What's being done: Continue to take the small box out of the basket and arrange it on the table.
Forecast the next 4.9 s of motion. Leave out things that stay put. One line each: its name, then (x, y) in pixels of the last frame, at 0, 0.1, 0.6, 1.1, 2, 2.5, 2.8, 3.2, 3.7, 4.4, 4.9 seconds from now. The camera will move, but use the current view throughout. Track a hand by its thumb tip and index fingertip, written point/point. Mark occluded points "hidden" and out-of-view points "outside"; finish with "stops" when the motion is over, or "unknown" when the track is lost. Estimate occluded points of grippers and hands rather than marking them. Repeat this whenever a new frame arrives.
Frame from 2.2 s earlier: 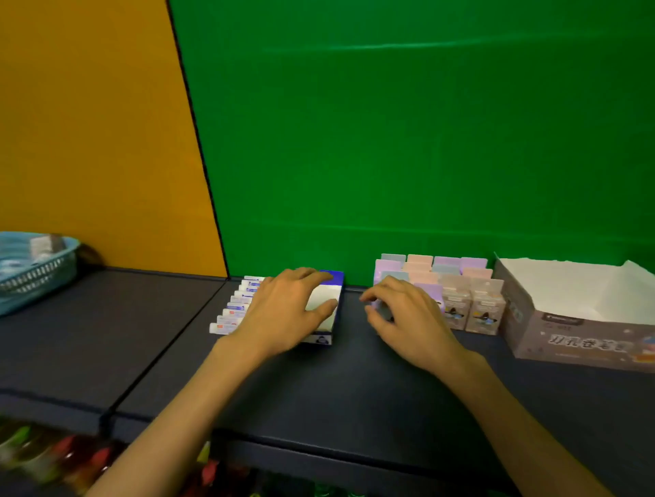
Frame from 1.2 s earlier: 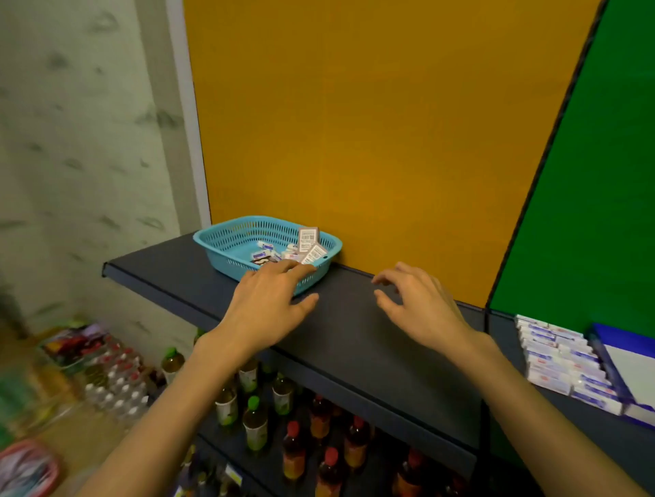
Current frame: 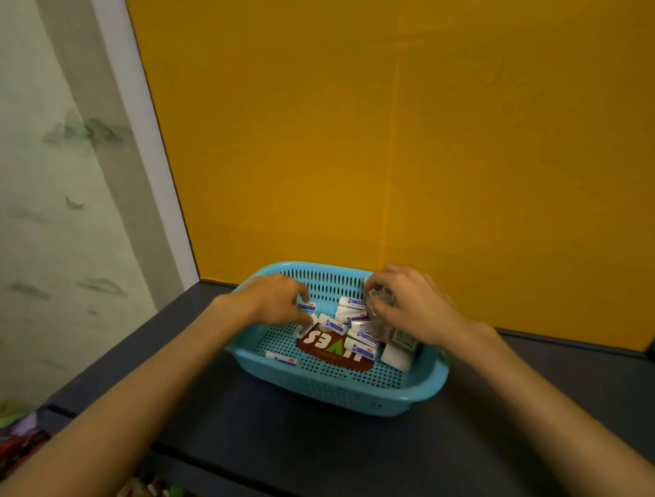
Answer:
small white eraser box with blue label: (304, 328) (304, 328) (302, 322) (289, 275) (356, 294) outside outside outside outside outside outside
small white eraser box with blue label: (281, 359) (281, 359) (281, 359) (280, 357) (410, 320) outside outside outside outside outside outside
left hand: (316, 320)/(309, 300) (315, 326)/(310, 307) (308, 332)/(293, 319) (291, 280)/(291, 272) (356, 301)/(365, 289) outside outside outside outside outside outside
right hand: (368, 296)/(362, 286) (365, 293)/(360, 283) (330, 304)/(329, 302) (285, 360)/(288, 351) (410, 326)/(406, 313) outside unknown

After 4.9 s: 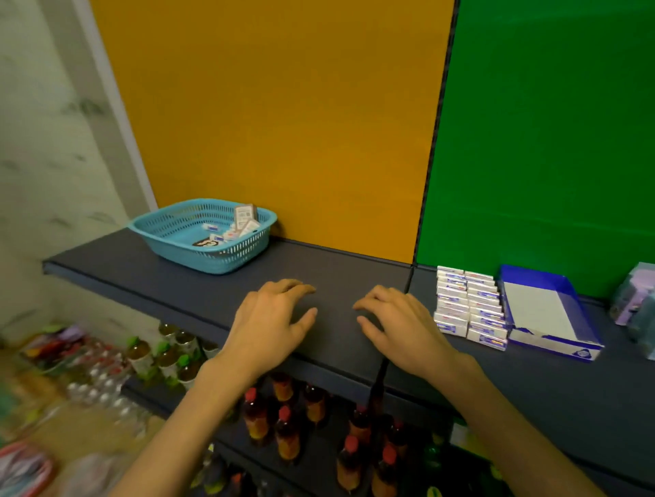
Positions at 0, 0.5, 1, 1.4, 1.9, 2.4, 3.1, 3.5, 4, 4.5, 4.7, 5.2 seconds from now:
small white eraser box with blue label: (210, 226) (210, 226) (210, 226) (210, 226) (210, 226) (209, 233) (198, 199) (216, 226) (301, 296) (401, 278) (425, 261) (452, 260)
small white eraser box with blue label: hidden hidden hidden (211, 238) (211, 238) (208, 236) (196, 212) (235, 247) (329, 350) (427, 336) (456, 305) (481, 260)
left hand: (317, 306)/(316, 281) (167, 296)/(175, 274) (116, 239)/(126, 223) (152, 206)/(160, 194) (199, 221)/(209, 213) (203, 233)/(206, 229) (192, 201)/(199, 196) (212, 227)/(220, 223) (298, 301)/(305, 295) (400, 279)/(405, 278) (424, 262)/(425, 260) (451, 257)/(451, 251)
right hand: (359, 313)/(353, 303) (222, 290)/(225, 280) (188, 241)/(195, 234) (193, 217)/(199, 212) (205, 225)/(208, 221) (210, 237)/(216, 234) (199, 216)/(206, 212) (238, 256)/(243, 250) (333, 367)/(331, 357) (427, 350)/(429, 340) (452, 317)/(455, 305) (478, 268)/(478, 263)

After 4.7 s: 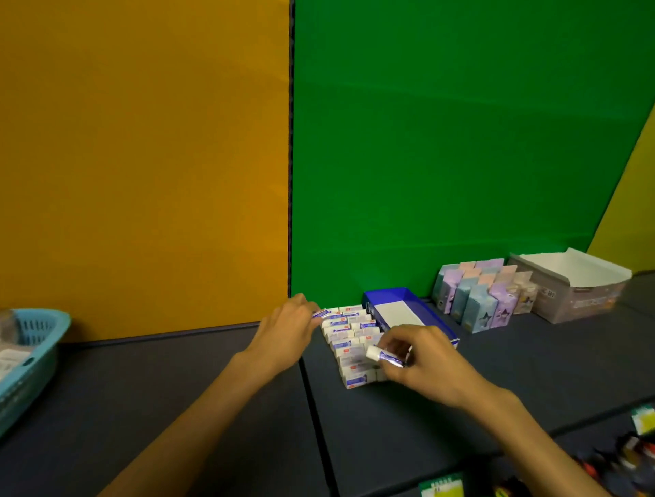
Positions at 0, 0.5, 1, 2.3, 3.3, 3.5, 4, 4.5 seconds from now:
small white eraser box with blue label: (320, 314) (332, 301) (329, 308) stops
small white eraser box with blue label: (385, 357) (368, 302) (349, 300) stops
left hand: (322, 316)/(318, 312) (332, 299)/(328, 292) (321, 293)/(315, 286) outside outside outside outside outside
right hand: (379, 368)/(376, 354) (365, 304)/(361, 299) (350, 298)/(350, 297) (37, 417)/(31, 386) outside outside outside outside

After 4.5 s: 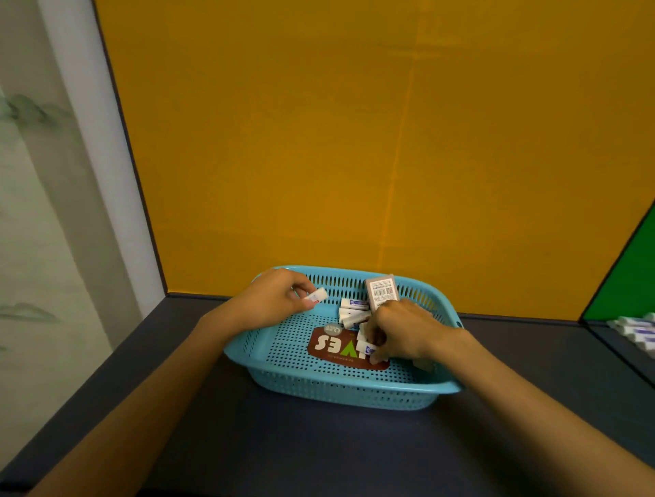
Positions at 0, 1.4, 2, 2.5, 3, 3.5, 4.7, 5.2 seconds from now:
small white eraser box with blue label: (315, 296) outside outside outside outside outside hidden hidden
small white eraser box with blue label: (369, 349) outside outside outside outside outside hidden hidden
left hand: (315, 303)/(318, 294) outside outside outside (654, 330)/(651, 320) outside (549, 443)/(509, 389) (383, 388)/(367, 351)
right hand: (368, 357)/(376, 345) outside outside outside outside outside (589, 385)/(565, 361) (469, 343)/(453, 321)

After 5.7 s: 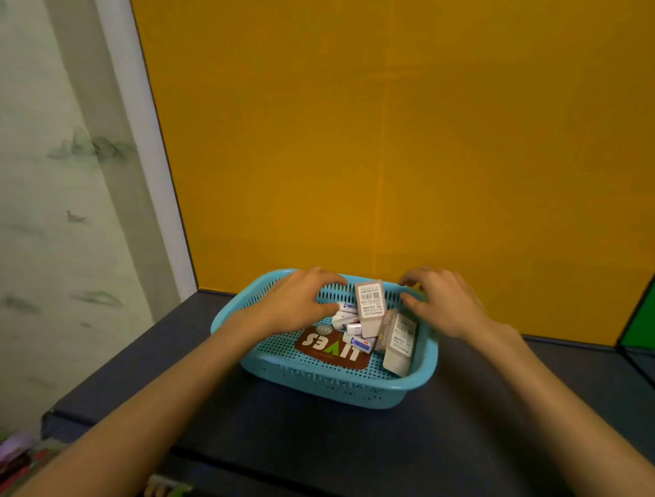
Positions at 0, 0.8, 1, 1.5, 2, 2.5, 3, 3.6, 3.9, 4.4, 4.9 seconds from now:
brown carton with hang tab: (370, 304) (370, 311) (353, 288) (295, 254) (300, 254) (478, 314) outside outside outside outside outside
small white eraser box with blue label: hidden hidden (363, 327) (359, 328) (358, 305) (566, 412) outside outside outside outside outside
left hand: (340, 304)/(348, 277) (354, 305)/(379, 287) (346, 298)/(356, 268) (301, 258)/(307, 257) (303, 256)/(312, 245) (481, 322)/(494, 295) outside outside outside outside outside
right hand: (400, 292)/(398, 282) (403, 293)/(403, 285) (395, 295)/(394, 287) (365, 335)/(364, 322) (364, 315)/(363, 300) (576, 436)/(563, 407) outside outside outside outside outside

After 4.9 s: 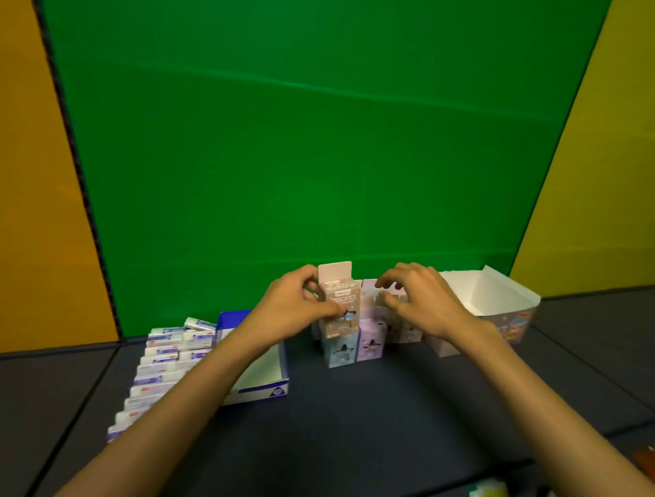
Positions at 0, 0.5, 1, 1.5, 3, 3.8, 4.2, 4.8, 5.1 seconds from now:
brown carton with hang tab: (340, 304) (406, 310) (398, 332) hidden hidden hidden hidden hidden hidden
left hand: (343, 312)/(334, 290) (424, 320)/(407, 299) (402, 334)/(383, 302) (329, 316)/(323, 292) outside outside outside outside outside
right hand: (381, 293)/(377, 286) (463, 299)/(456, 295) (444, 305)/(435, 300) (353, 305)/(343, 297) outside outside outside outside outside

